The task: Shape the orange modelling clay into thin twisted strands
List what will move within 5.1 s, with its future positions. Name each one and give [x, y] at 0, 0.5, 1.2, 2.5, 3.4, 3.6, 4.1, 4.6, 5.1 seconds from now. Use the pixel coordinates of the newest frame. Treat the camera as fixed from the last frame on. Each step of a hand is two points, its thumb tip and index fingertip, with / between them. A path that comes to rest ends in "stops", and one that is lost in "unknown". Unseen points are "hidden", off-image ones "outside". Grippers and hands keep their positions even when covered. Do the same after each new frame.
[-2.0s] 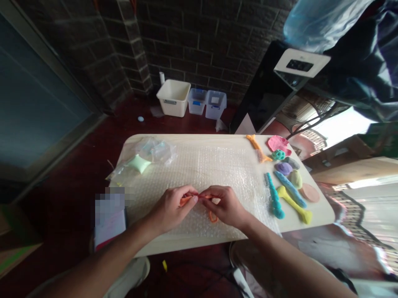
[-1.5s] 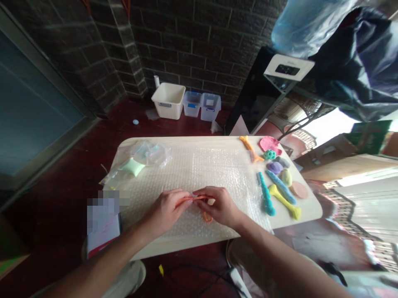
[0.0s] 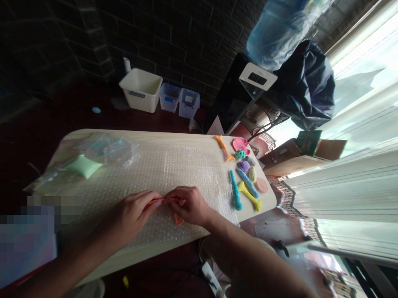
orange modelling clay strand: [163, 199] [164, 196] [163, 195] [123, 171] [124, 166] [127, 168] [133, 168] [138, 169] [152, 186]
left hand: [161, 201]/[162, 204] [162, 201]/[163, 203] [158, 197]/[160, 202] [97, 160]/[108, 166] [95, 157]/[106, 162] [99, 158]/[110, 163] [101, 159]/[112, 165] [105, 160]/[115, 165] [142, 185]/[145, 193]
right hand: [167, 204]/[163, 202] [166, 200]/[163, 194] [165, 201]/[163, 193] [171, 200]/[171, 203] [185, 186]/[185, 185] [191, 179]/[188, 176] [199, 169]/[203, 178] [203, 173]/[204, 175] [186, 180]/[182, 173]

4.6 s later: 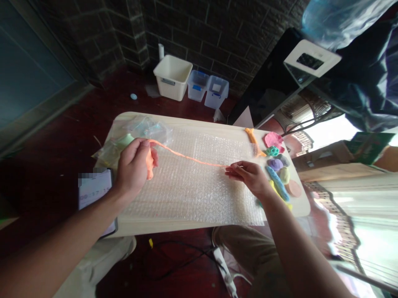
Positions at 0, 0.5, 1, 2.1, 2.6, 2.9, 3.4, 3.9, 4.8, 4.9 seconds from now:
orange modelling clay strand: [174, 152] [185, 170] [181, 174] [180, 178] [185, 178] [186, 180] [185, 183] [183, 186] [180, 187] [178, 188]
left hand: [151, 140]/[157, 145] [178, 167]/[179, 175] [178, 177]/[179, 171] [184, 181]/[181, 176] [187, 182]/[184, 181] [186, 182]/[184, 185] [183, 186]/[182, 192] [178, 187]/[179, 194] [182, 189]/[182, 190] [183, 191]/[185, 186]
right hand: [233, 165]/[231, 167] [217, 169]/[213, 162] [184, 179]/[181, 175] [188, 179]/[185, 179] [189, 183]/[184, 182] [188, 185]/[183, 182] [189, 187]/[181, 186] stops

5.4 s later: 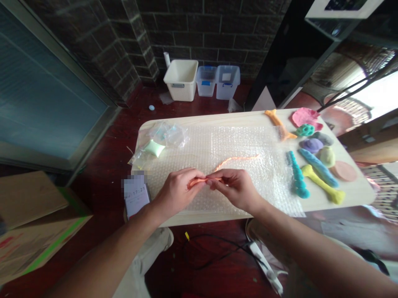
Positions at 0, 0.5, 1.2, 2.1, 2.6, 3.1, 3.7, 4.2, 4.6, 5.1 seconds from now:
left hand: [205, 182]/[206, 181] [205, 187]/[207, 185] [205, 188]/[206, 191] [207, 187]/[205, 188] [204, 183]/[205, 186] [203, 187]/[205, 190] [204, 181]/[206, 182] [204, 177]/[205, 178] [205, 186]/[205, 188] [202, 184]/[202, 190]
right hand: [208, 182]/[204, 181] [208, 187]/[207, 186] [206, 191]/[203, 182] [208, 189]/[204, 181] [208, 184]/[205, 179] [206, 191]/[202, 186] [206, 181]/[201, 179] [206, 180]/[203, 179] [207, 184]/[205, 181] [206, 186]/[202, 181]

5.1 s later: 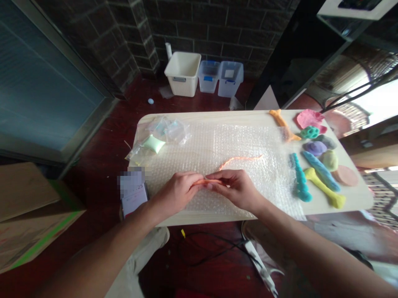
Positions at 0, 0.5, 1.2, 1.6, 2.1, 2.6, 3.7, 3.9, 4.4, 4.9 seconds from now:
left hand: [204, 185]/[204, 191] [206, 185]/[206, 191] [208, 189]/[208, 185] [206, 185]/[206, 189] [203, 176]/[204, 179] [198, 177]/[196, 183] [210, 188]/[210, 178] [209, 184]/[208, 185] [209, 184]/[207, 188] [207, 182]/[205, 188]
right hand: [209, 188]/[204, 182] [209, 190]/[204, 184] [210, 187]/[206, 185] [209, 188]/[204, 184] [213, 179]/[210, 177] [211, 186]/[208, 178] [210, 183]/[207, 180] stops

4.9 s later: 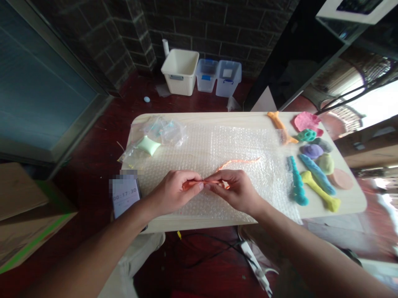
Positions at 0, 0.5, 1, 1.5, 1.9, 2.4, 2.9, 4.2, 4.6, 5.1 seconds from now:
orange modelling clay strand: [203, 181] [205, 184] [205, 183] [204, 182] [205, 186] [203, 183] [203, 179] [203, 191] stops
left hand: [203, 185]/[202, 191] [206, 188]/[207, 186] [204, 184]/[206, 186] [204, 186]/[205, 186] [206, 189]/[206, 184] [208, 186]/[205, 189] [208, 183]/[208, 170] [210, 195]/[210, 196] [208, 193]/[207, 199] [210, 194]/[211, 191]
right hand: [207, 187]/[202, 183] [208, 187]/[204, 187] [209, 188]/[203, 186] [208, 189]/[204, 186] [209, 190]/[205, 188] [210, 183]/[207, 183] [210, 177]/[207, 176] [212, 194]/[207, 193] stops

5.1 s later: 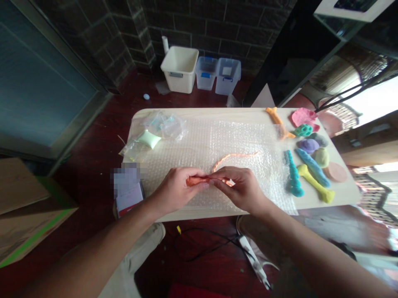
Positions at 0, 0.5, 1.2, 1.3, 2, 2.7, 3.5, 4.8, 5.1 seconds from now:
orange modelling clay strand: [204, 180] [203, 175] [206, 170] [203, 170] [202, 172] [208, 173] [204, 168] [200, 175] [201, 170]
left hand: [210, 184]/[210, 182] [208, 177]/[208, 180] [209, 173]/[209, 177] [208, 172]/[210, 175] [207, 175]/[208, 174] [210, 177]/[210, 178] [208, 169]/[205, 175] [207, 178]/[206, 175] [207, 173]/[205, 174]
right hand: [212, 181]/[206, 180] [211, 178]/[206, 176] [212, 173]/[205, 170] [210, 174]/[206, 168] [211, 174]/[205, 172] [213, 176]/[207, 173] [211, 170]/[205, 167] [210, 175]/[205, 174] [209, 173]/[205, 167]

